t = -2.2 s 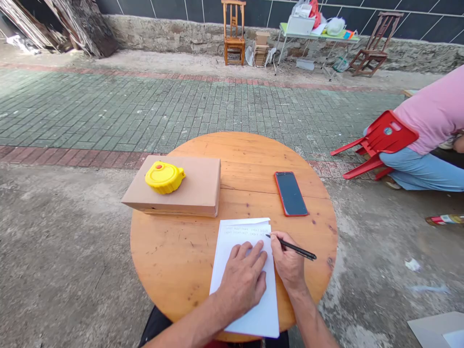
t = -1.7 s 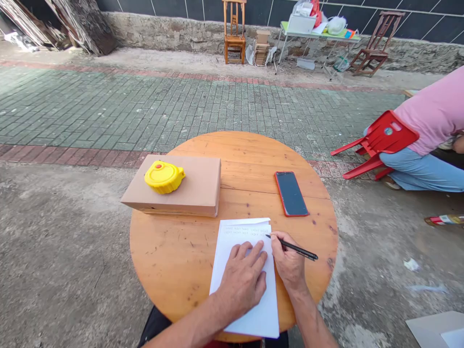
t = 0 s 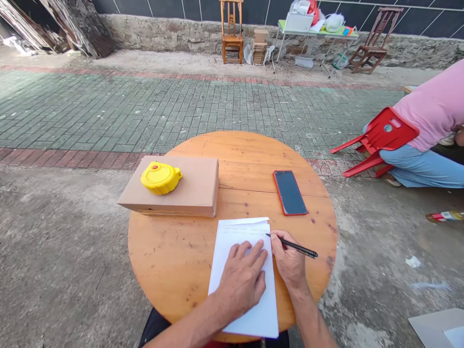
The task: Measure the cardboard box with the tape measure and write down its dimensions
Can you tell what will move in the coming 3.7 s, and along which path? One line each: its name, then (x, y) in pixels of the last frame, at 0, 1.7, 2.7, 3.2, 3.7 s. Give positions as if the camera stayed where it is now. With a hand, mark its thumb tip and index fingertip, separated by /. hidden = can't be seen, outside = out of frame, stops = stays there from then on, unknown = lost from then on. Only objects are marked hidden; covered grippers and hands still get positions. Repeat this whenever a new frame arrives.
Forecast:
right hand: (274, 234)/(270, 238) (282, 229)/(280, 222) (289, 234)/(280, 226) (289, 234)/(282, 228) (290, 238)/(281, 230)

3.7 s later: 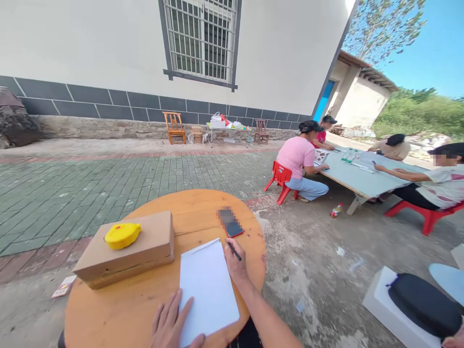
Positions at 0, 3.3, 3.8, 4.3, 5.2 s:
black pen: (233, 250) (223, 259) (223, 258) (222, 260) (226, 261)
right hand: (229, 245)/(224, 244) (230, 264)/(228, 263) (231, 264)/(229, 263) (230, 264)/(229, 263) (228, 233)/(235, 221)

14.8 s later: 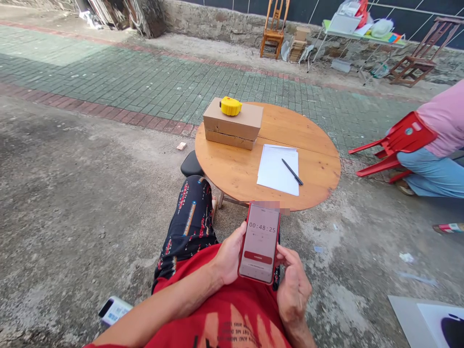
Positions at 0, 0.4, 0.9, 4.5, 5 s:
smartphone in red case: (260, 243) (260, 242) (260, 243) (317, 153) (317, 153)
right hand: (291, 267)/(278, 248) (292, 268)/(278, 248) (290, 266)/(276, 248) (337, 167)/(334, 166) (328, 169)/(331, 167)

